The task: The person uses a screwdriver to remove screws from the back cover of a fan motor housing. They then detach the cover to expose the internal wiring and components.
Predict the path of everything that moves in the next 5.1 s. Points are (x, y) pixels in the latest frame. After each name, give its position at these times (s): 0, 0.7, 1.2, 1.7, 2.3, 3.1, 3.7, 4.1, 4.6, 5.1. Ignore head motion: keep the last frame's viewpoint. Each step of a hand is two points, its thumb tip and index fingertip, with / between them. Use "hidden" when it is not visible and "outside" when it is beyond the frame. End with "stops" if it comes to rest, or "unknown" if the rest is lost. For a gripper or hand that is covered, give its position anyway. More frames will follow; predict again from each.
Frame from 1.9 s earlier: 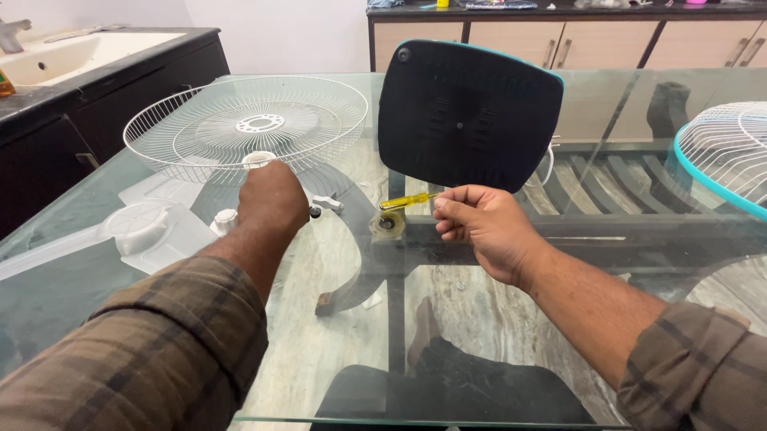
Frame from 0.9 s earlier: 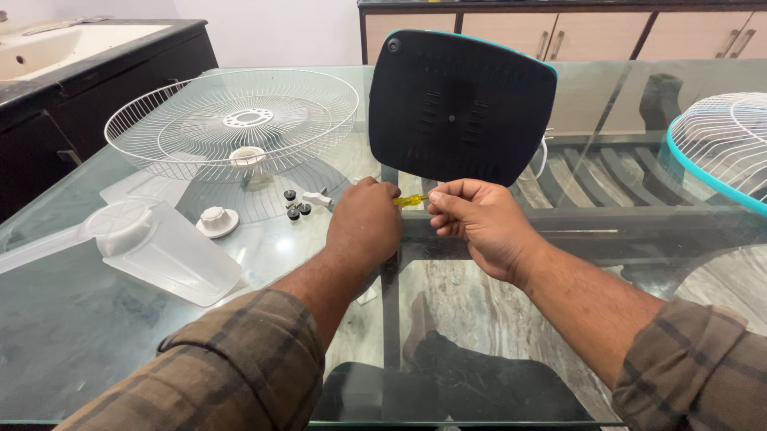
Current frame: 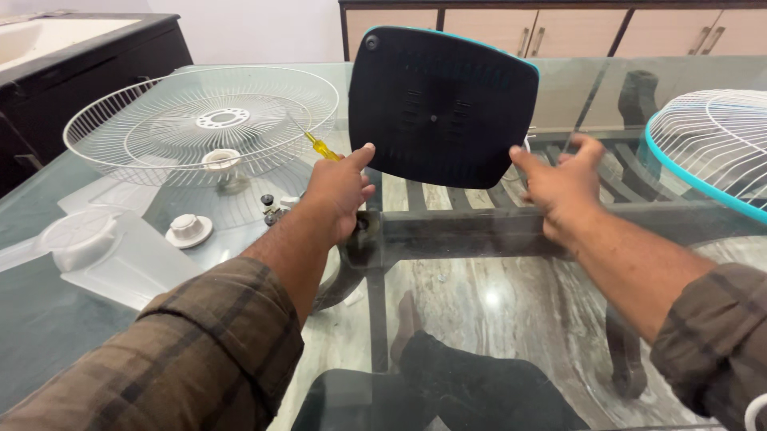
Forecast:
yellow screwdriver: (319, 145) (341, 153) (381, 143) (418, 142) (445, 115) (449, 122) (449, 118) (456, 123) (459, 122) (462, 112)
black vented base cover: (441, 109) (441, 110) (494, 116) (518, 112) (534, 125) stops
teal fan body with white motor: (485, 44) (488, 47) (511, 43) (438, 80) (426, 92) stops
black rubber foot with screw: (372, 42) (378, 36) (426, 57) (463, 54) (442, 106) stops
left hand: (370, 145)/(355, 158) (397, 150)/(362, 161) (425, 175)/(389, 157) (442, 160)/(421, 168) (452, 141)/(459, 151) (469, 128)/(469, 150) (478, 122)/(468, 147) (465, 139)/(463, 147) (469, 136)/(464, 141) (480, 120)/(473, 143)
right hand: (514, 154)/(570, 138) (509, 134)/(499, 146) (528, 152)/(579, 146) (489, 180)/(512, 172) (467, 135)/(454, 148) (464, 120)/(451, 142) (465, 119)/(451, 140) (466, 123)/(455, 140) (470, 119)/(458, 135) (470, 105)/(461, 127)

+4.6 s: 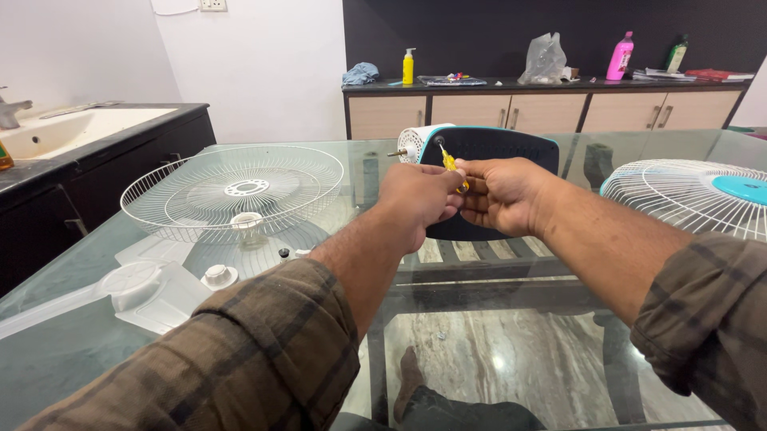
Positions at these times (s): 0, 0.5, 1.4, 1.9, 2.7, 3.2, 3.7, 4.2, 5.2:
left hand: (460, 174)/(456, 180) (467, 161)/(463, 179) (470, 153)/(471, 171) (462, 158)/(470, 167) (450, 154)/(469, 167) (473, 155)/(471, 177) (461, 156)/(467, 172) (450, 152)/(461, 163) (464, 155)/(464, 167)
right hand: (459, 162)/(451, 175) (459, 151)/(453, 168) (453, 149)/(455, 166) (446, 150)/(457, 164) (441, 148)/(448, 162) (451, 151)/(449, 169) stops

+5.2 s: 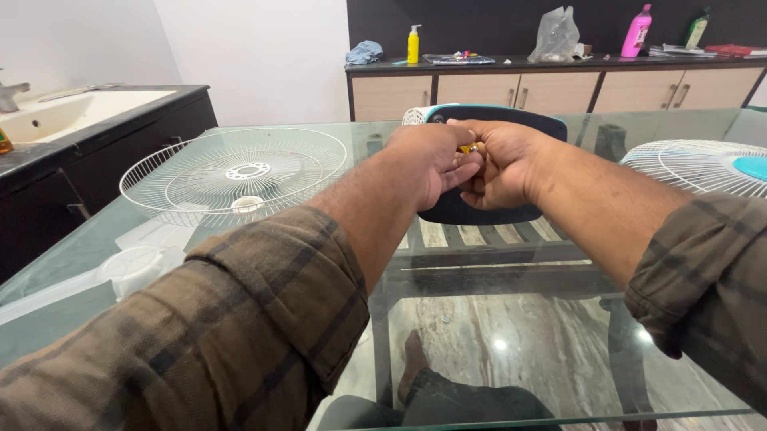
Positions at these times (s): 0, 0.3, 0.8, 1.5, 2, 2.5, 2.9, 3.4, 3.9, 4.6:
left hand: (470, 129)/(469, 143) (455, 125)/(463, 140) (460, 134)/(472, 145) (480, 139)/(481, 155) (477, 145)/(478, 157) (476, 145)/(476, 158) (475, 145)/(474, 159) (477, 141)/(476, 155) (468, 126)/(472, 144) (468, 121)/(469, 138)

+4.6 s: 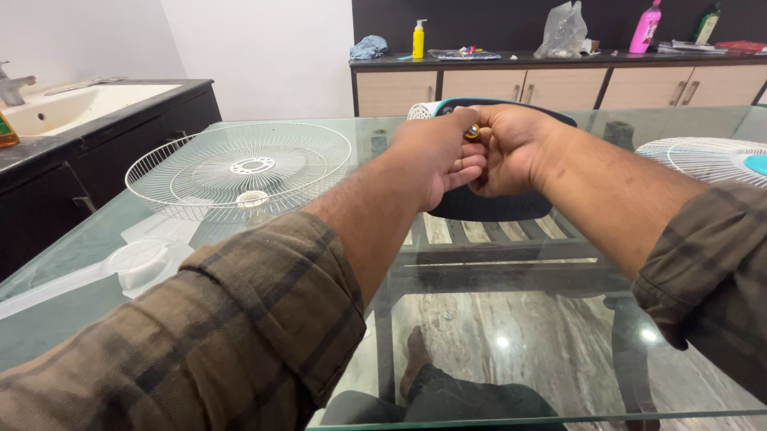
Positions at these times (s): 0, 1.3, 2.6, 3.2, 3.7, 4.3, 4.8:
yellow screwdriver: (471, 132) (474, 144) (465, 133) (465, 141) (474, 156) (475, 154) (466, 139)
left hand: (473, 116)/(473, 133) (481, 121)/(478, 144) (454, 134)/(480, 135) (470, 135)/(487, 150) (479, 142)/(488, 159) (473, 134)/(485, 156) (455, 139)/(481, 142)
right hand: (459, 111)/(458, 131) (455, 113)/(460, 135) (462, 114)/(457, 137) (462, 131)/(459, 152) (454, 129)/(465, 154) (456, 117)/(473, 150) (466, 124)/(467, 138)

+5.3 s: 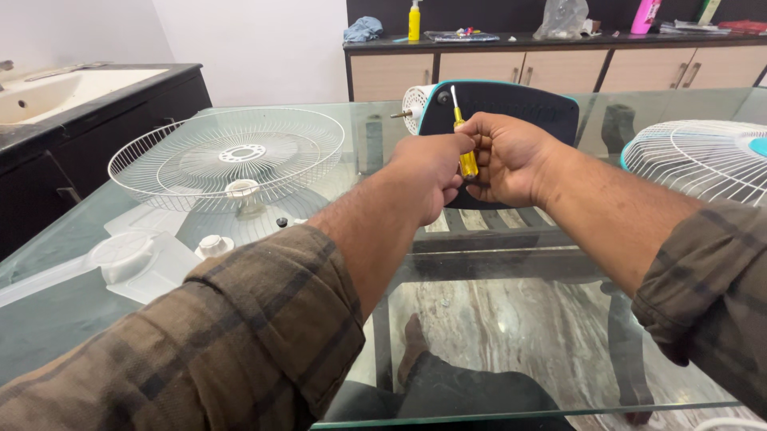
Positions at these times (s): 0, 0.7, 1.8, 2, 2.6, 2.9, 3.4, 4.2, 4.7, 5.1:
yellow screwdriver: (464, 144) (561, 115) (567, 128) (579, 132) (593, 150) (575, 167) (523, 188) (528, 188) (523, 189) (521, 189)
black vented base cover: (509, 107) (483, 137) (491, 133) (492, 131) (504, 138) (486, 147) (435, 202) (442, 217) stops
black rubber foot with screw: (442, 97) (428, 98) hidden hidden hidden hidden hidden (279, 206) hidden hidden
left hand: (468, 136)/(462, 154) (427, 116)/(437, 78) (434, 100)/(426, 83) (434, 99)/(426, 88) (440, 119)/(426, 111) (409, 133)/(394, 131) (353, 197)/(346, 187) (295, 207)/(287, 197) (276, 212)/(266, 208) (273, 223)/(268, 219)
right hand: (460, 129)/(459, 140) (526, 137)/(538, 144) (534, 140)/(543, 148) (543, 136)/(565, 143) (607, 125)/(573, 162) (569, 150)/(562, 174) (513, 204)/(511, 210) stops

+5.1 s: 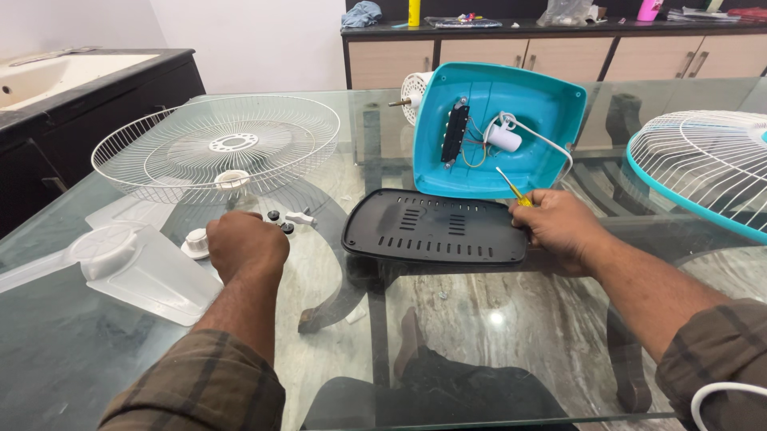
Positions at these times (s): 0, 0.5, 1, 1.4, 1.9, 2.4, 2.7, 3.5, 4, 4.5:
yellow screwdriver: (519, 195) (519, 199) (517, 201) (507, 217) (574, 225) (655, 232) (716, 239) (568, 227) (559, 228) (499, 202)
black vented base cover: (434, 227) (432, 227) (428, 236) (428, 237) (509, 252) (572, 255) (626, 251) (677, 244) stops
teal fan body with white motor: (495, 132) (495, 132) (495, 132) (495, 132) (495, 132) (495, 132) (495, 132) (495, 132) (480, 122) (485, 121)
left hand: (265, 230)/(260, 225) (265, 235)/(254, 237) (264, 221)/(250, 213) (333, 223)/(323, 218) (328, 225)/(321, 226) (500, 288)/(496, 252) (533, 267)/(529, 255) (415, 185)/(389, 165) (391, 168)/(391, 159) (420, 201)/(404, 196)
right hand: (508, 206)/(509, 215) (510, 219)/(515, 218) (501, 227)/(515, 220) (492, 232)/(508, 219) (566, 241)/(572, 229) (640, 246)/(648, 236) (698, 251)/(715, 246) (557, 235)/(574, 224) (547, 238)/(561, 236) (501, 227)/(498, 215)

